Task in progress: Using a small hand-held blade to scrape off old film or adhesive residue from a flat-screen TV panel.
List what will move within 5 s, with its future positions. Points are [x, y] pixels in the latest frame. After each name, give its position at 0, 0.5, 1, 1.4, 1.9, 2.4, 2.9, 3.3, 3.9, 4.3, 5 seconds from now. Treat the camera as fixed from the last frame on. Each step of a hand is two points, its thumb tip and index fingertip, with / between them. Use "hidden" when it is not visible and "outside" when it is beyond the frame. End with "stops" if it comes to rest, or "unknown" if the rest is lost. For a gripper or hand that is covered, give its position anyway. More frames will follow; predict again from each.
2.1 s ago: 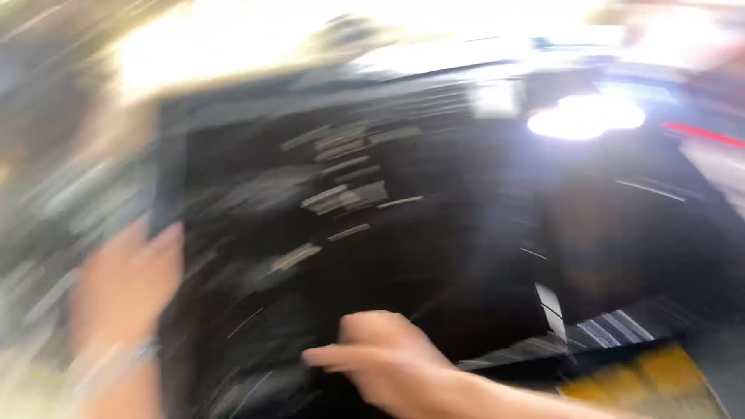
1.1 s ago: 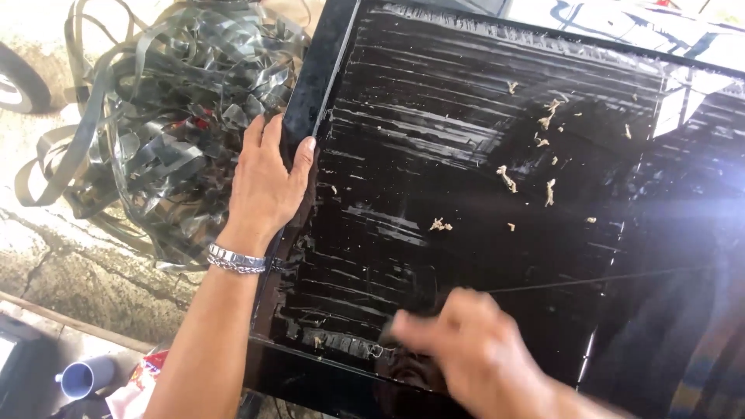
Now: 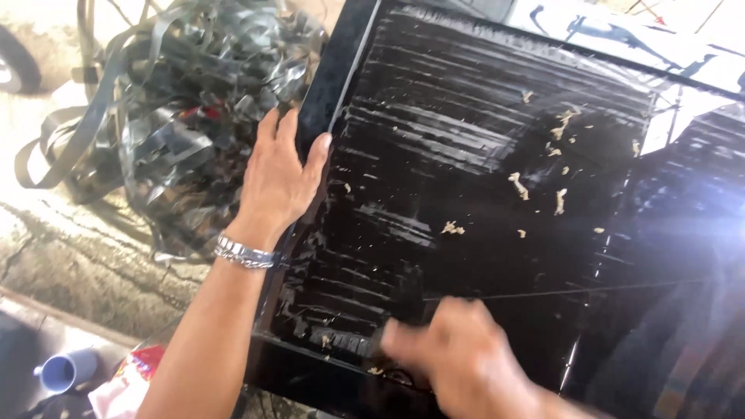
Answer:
small metal cutter blade: [378, 339] [429, 199] [374, 232] [396, 159] [337, 231] [310, 249] [330, 182] [318, 199] [319, 189] [300, 247] [306, 213]
left hand: [326, 134]/[292, 110] [328, 135]/[294, 108] [328, 134]/[294, 110] [326, 135]/[293, 112] [325, 135]/[293, 110] [302, 128]/[295, 111] [301, 128]/[293, 109] [296, 124]/[298, 109] stops
right hand: [409, 348]/[390, 333] [478, 211]/[429, 197] [426, 234]/[378, 232] [420, 160]/[405, 149] [387, 234]/[343, 227] [363, 263]/[316, 240] [356, 180]/[331, 176] [336, 212]/[324, 205] [335, 207]/[313, 197] [325, 249]/[304, 237] [343, 213]/[309, 203]

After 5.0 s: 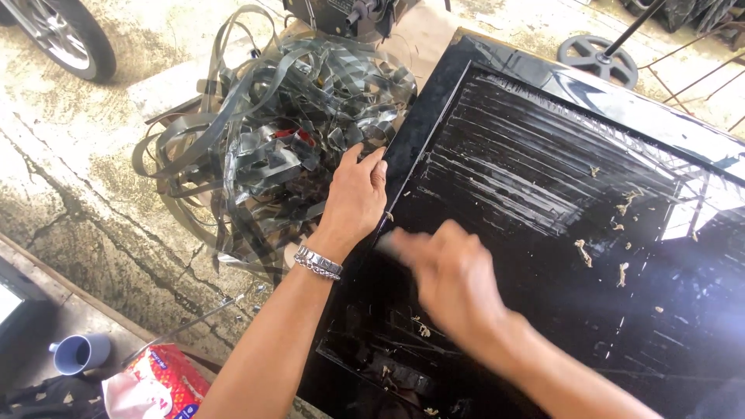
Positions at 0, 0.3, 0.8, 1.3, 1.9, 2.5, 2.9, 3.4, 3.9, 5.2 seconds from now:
small metal cutter blade: [387, 244] [397, 231] [442, 185] [441, 198] [389, 278] [393, 257] [335, 354] [339, 352] [415, 305] [518, 303]
left hand: [381, 163]/[382, 149] [381, 163]/[380, 148] [381, 165]/[382, 151] [383, 165]/[382, 150] [383, 164]/[381, 148] [382, 164]/[380, 150] [382, 163]/[382, 150] [387, 160]/[386, 146] [386, 162]/[385, 150] [516, 294]/[511, 269]
right hand: [421, 250]/[391, 236] [410, 237]/[400, 223] [456, 193]/[449, 187] [447, 200]/[449, 192] [435, 256]/[408, 244] [416, 263]/[396, 254] [363, 364]/[340, 338] [373, 356]/[345, 336] [452, 311]/[416, 302] [534, 305]/[536, 290]

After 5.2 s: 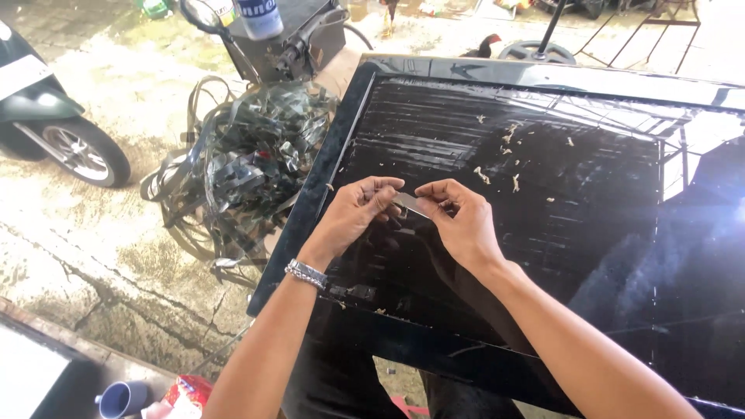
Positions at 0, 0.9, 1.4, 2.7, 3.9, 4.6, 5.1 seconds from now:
small metal cutter blade: [409, 203] [415, 190] [385, 239] [355, 277] [389, 235] [394, 302] [413, 285]
left hand: [398, 191]/[402, 184] [409, 191]/[414, 183] [368, 237]/[378, 246] [338, 274]/[334, 285] [360, 237]/[388, 223] [349, 298]/[388, 287] [388, 285]/[407, 257]
right hand: [419, 200]/[418, 190] [422, 189]/[414, 184] [407, 245]/[387, 240] [371, 285]/[363, 282] [611, 370]/[607, 352] [609, 366]/[602, 349] [418, 306]/[417, 274]

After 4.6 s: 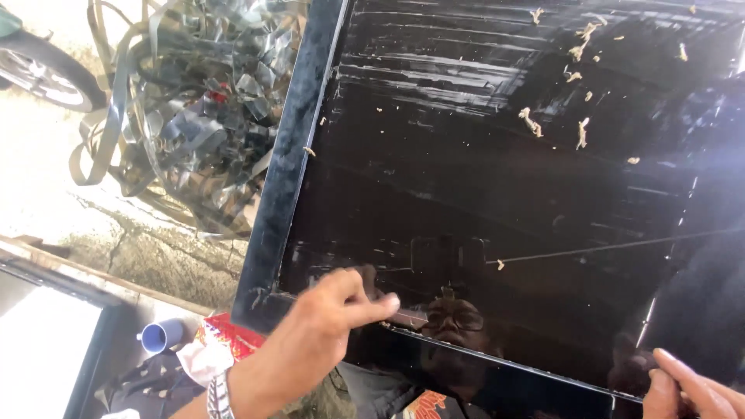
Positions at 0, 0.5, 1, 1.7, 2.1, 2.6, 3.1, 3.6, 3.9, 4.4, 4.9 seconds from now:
small metal cutter blade: [404, 318] [427, 316] [382, 226] [357, 251] [359, 261] [376, 270] [378, 281] [383, 258] [342, 271] [333, 207] [334, 222]
left hand: [347, 310]/[396, 302] [395, 308]/[420, 280] [324, 296]/[297, 276] [348, 340]/[325, 331] [349, 339]/[325, 331] [352, 340]/[327, 333] [356, 346]/[327, 337] [360, 347]/[331, 336] [357, 340]/[327, 332] stops
right hand: [669, 375]/[663, 353] [434, 347]/[433, 302] [425, 236]/[391, 227] [401, 253]/[355, 246] [390, 275]/[388, 258] [404, 288]/[397, 254] [411, 305]/[394, 277] [426, 282]/[398, 256] [384, 289]/[352, 271] [367, 199]/[332, 192] [363, 225]/[341, 216]

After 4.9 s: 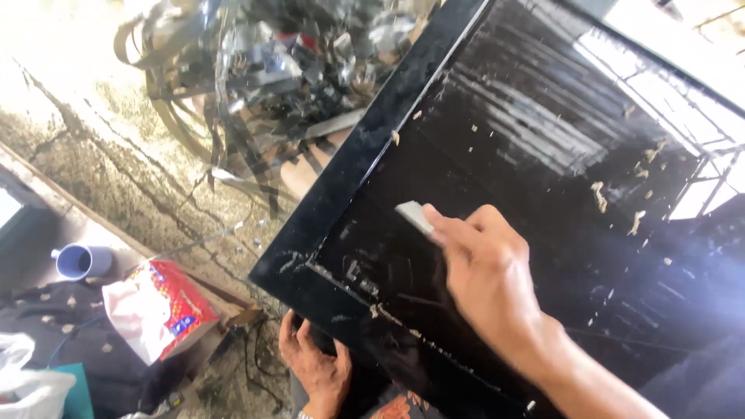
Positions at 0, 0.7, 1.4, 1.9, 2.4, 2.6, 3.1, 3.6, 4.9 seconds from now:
small metal cutter blade: [416, 216] [373, 236] [358, 234] [381, 201] [379, 198] [358, 221] [373, 202] [385, 195] [457, 277]
left hand: [334, 334]/[310, 318] [333, 337]/[311, 322] [331, 330]/[310, 316] [331, 331]/[313, 316] [332, 332]/[313, 316] [331, 333]/[312, 316] [331, 331]/[312, 315] [332, 333]/[313, 317] [297, 301]/[301, 280]
right hand: [442, 231]/[429, 214] [399, 252]/[379, 229] [391, 245]/[380, 245] [402, 217]/[393, 193] [403, 215]/[385, 197] [393, 241]/[369, 218] [405, 220]/[384, 199] [416, 215]/[394, 191] [478, 291]/[470, 287]

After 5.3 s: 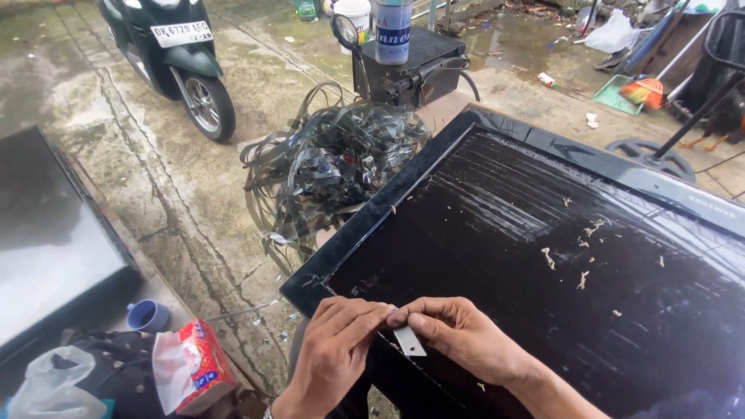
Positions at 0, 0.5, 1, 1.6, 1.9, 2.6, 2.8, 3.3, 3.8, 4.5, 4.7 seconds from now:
small metal cutter blade: [407, 339] [412, 255] [373, 238] [394, 217] [403, 225] [347, 296] [351, 275] [354, 264] [344, 278] [390, 262] [396, 273]
left hand: [381, 318]/[390, 309] [297, 333]/[304, 321] [336, 354]/[334, 345] [341, 357]/[343, 348] [345, 357]/[345, 351] [347, 360]/[346, 353] [346, 361]/[347, 354] stops
right hand: [410, 317]/[387, 320] [421, 269]/[421, 264] [378, 250]/[374, 229] [398, 225]/[395, 207] [407, 238]/[404, 224] [358, 312]/[347, 293] [361, 284]/[371, 303] [356, 271]/[367, 287] [351, 289]/[351, 295] [402, 276]/[394, 262] [409, 290]/[402, 273]

